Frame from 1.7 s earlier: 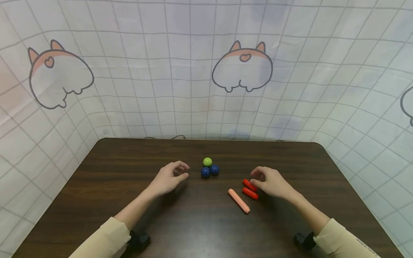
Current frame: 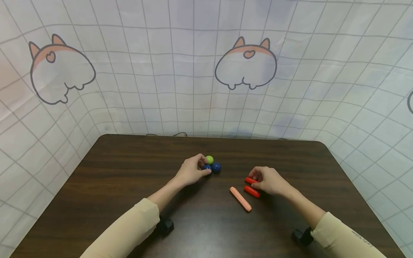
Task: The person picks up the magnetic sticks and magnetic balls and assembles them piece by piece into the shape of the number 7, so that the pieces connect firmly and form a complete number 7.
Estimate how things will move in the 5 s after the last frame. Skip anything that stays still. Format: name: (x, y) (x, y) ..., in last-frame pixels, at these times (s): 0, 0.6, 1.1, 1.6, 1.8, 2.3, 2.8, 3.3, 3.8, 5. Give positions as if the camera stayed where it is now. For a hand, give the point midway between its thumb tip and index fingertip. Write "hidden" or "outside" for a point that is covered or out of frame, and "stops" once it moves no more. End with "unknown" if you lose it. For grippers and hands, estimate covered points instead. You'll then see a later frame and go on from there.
dark blue magnetic ball: (207, 168) (205, 171) (202, 173) stops
short red magnetic stick: (252, 181) (251, 178) (245, 175) (236, 173) (235, 174) (228, 176) (223, 177) (218, 177) (214, 177) (213, 177)
left hand: (209, 165) (207, 169) (205, 171) stops
right hand: (248, 179) (248, 177) (242, 173) (234, 172) (232, 172) (227, 175) (221, 175) (217, 175) (215, 175) (215, 163)

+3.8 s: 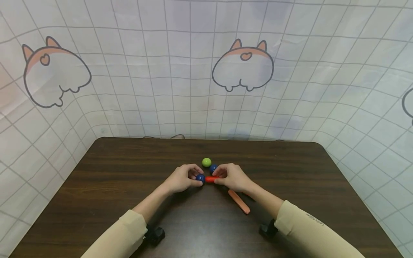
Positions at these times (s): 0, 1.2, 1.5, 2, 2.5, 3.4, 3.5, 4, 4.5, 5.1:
dark blue magnetic ball: (201, 179) (200, 179) (200, 179) (200, 179) (199, 178) (198, 174) stops
dark blue magnetic ball: (214, 169) (214, 169) (212, 168) (214, 168) (215, 168) (221, 167) (221, 167) (222, 168) stops
short red magnetic stick: (212, 179) (211, 180) (212, 180) (212, 180) (211, 179) (210, 175) (210, 174) stops
right hand: (213, 177) (213, 165) (211, 166) (212, 167) (213, 166) (219, 164) stops

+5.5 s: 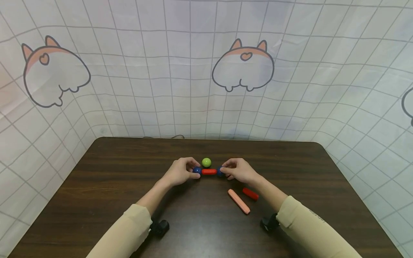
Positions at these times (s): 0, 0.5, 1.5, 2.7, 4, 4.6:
short red magnetic stick: (250, 193) (250, 193) (250, 194) (250, 190) (235, 178) (226, 182)
right hand: (221, 167) (227, 168) (244, 187) (247, 188) (232, 177) (224, 181)

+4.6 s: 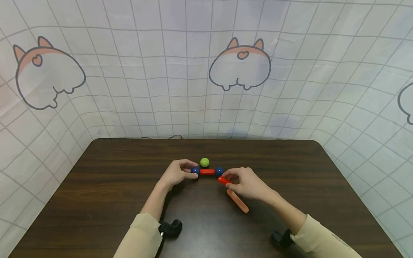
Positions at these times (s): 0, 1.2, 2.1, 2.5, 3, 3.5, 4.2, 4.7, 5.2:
short red magnetic stick: (225, 181) (205, 193) (196, 200) (193, 200) stops
right hand: (223, 180) (205, 191) (196, 197) (193, 198) (193, 198) (201, 194) (214, 187) (224, 183) (230, 189)

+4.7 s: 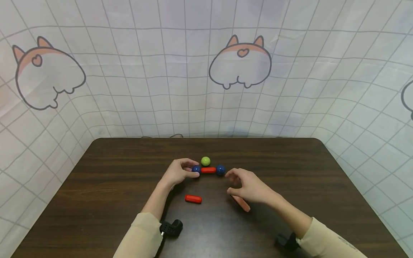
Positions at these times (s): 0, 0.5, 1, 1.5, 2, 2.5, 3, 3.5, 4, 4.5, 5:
long peach magnetic stick: (239, 201) (239, 201) (239, 200) (239, 199) (236, 195) (232, 191) (229, 190) (226, 188) (223, 185) (219, 185) (218, 184)
right hand: (225, 182) (231, 188) (232, 193) (232, 193) (230, 189) (227, 185) (225, 183) (223, 182) (221, 178) (218, 179) (217, 179)

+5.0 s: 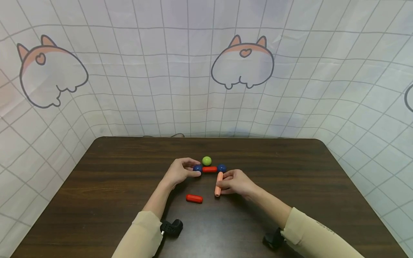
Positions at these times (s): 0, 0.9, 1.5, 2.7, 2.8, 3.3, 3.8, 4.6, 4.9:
short red magnetic stick: (194, 199) (194, 199) (194, 199) (194, 199) (196, 199) (196, 199) (198, 201) (207, 205) (209, 207)
left hand: (200, 167) (198, 166) (194, 169) (198, 195) (198, 196) (199, 199) (201, 199) (210, 201) (213, 202)

